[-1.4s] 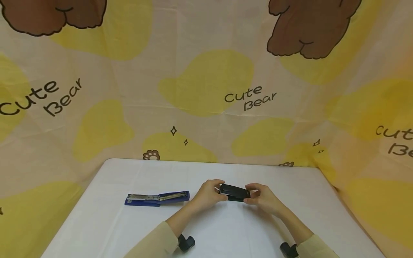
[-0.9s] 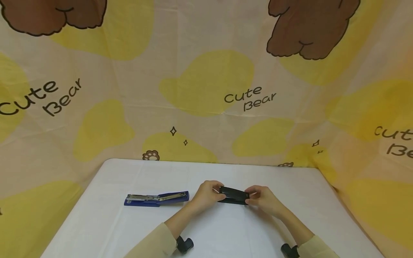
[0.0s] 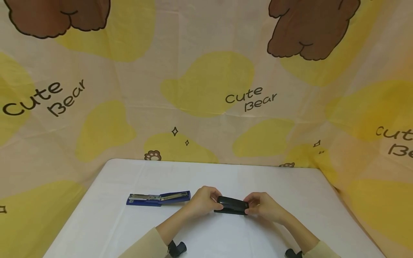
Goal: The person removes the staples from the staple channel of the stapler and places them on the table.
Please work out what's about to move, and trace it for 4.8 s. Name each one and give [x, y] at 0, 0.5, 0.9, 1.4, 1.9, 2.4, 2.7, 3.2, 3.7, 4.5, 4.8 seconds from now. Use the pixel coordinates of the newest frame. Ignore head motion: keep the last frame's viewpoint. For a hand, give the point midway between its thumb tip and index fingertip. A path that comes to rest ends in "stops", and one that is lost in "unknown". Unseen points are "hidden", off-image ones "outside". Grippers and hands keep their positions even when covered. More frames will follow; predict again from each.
black stapler: [232, 205] [229, 210] [226, 216] [221, 222] [216, 227] [214, 230] [213, 230] [211, 231] stops
left hand: [220, 205] [217, 211] [213, 216] [208, 223] [202, 229] [198, 231] [197, 232] [193, 232] [190, 233] stops
right hand: [242, 209] [241, 215] [237, 220] [233, 226] [229, 232] [226, 235] [225, 236] [222, 231] [212, 229] [203, 231] [201, 233]

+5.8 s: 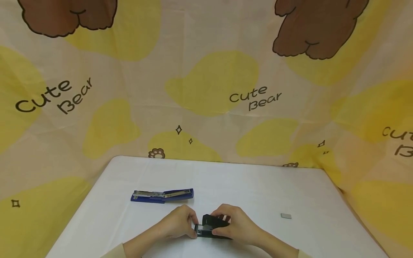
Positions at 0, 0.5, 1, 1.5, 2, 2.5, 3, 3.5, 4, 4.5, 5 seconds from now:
black stapler: [214, 228] [214, 228] [216, 229] [217, 229] [218, 230] [219, 230] [220, 231] [221, 230] [222, 231] [224, 230] [227, 230]
right hand: [208, 226] [212, 225] [217, 224] [223, 224] [229, 224] [234, 224] [235, 224] [237, 224] [239, 224] [245, 225] [249, 228]

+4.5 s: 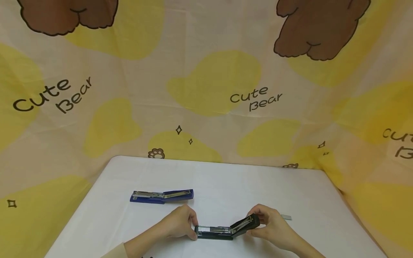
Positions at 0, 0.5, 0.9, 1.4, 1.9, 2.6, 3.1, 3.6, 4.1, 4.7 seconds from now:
right hand: [246, 226] [250, 230] [251, 234] [252, 231] [242, 219] [221, 223] [211, 232] [208, 236] [206, 234] [206, 233]

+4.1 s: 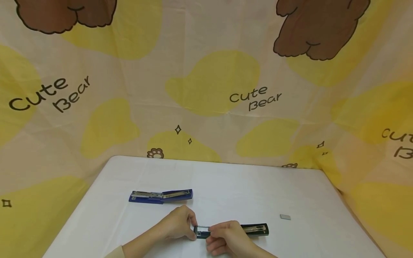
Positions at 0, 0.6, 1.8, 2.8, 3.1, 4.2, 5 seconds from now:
silver strip of staples: [203, 229] [203, 229] [203, 228] [227, 220] [239, 216] [274, 217] [287, 225]
right hand: [206, 234] [206, 234] [204, 230] [230, 221] [242, 219] [277, 219] [291, 227]

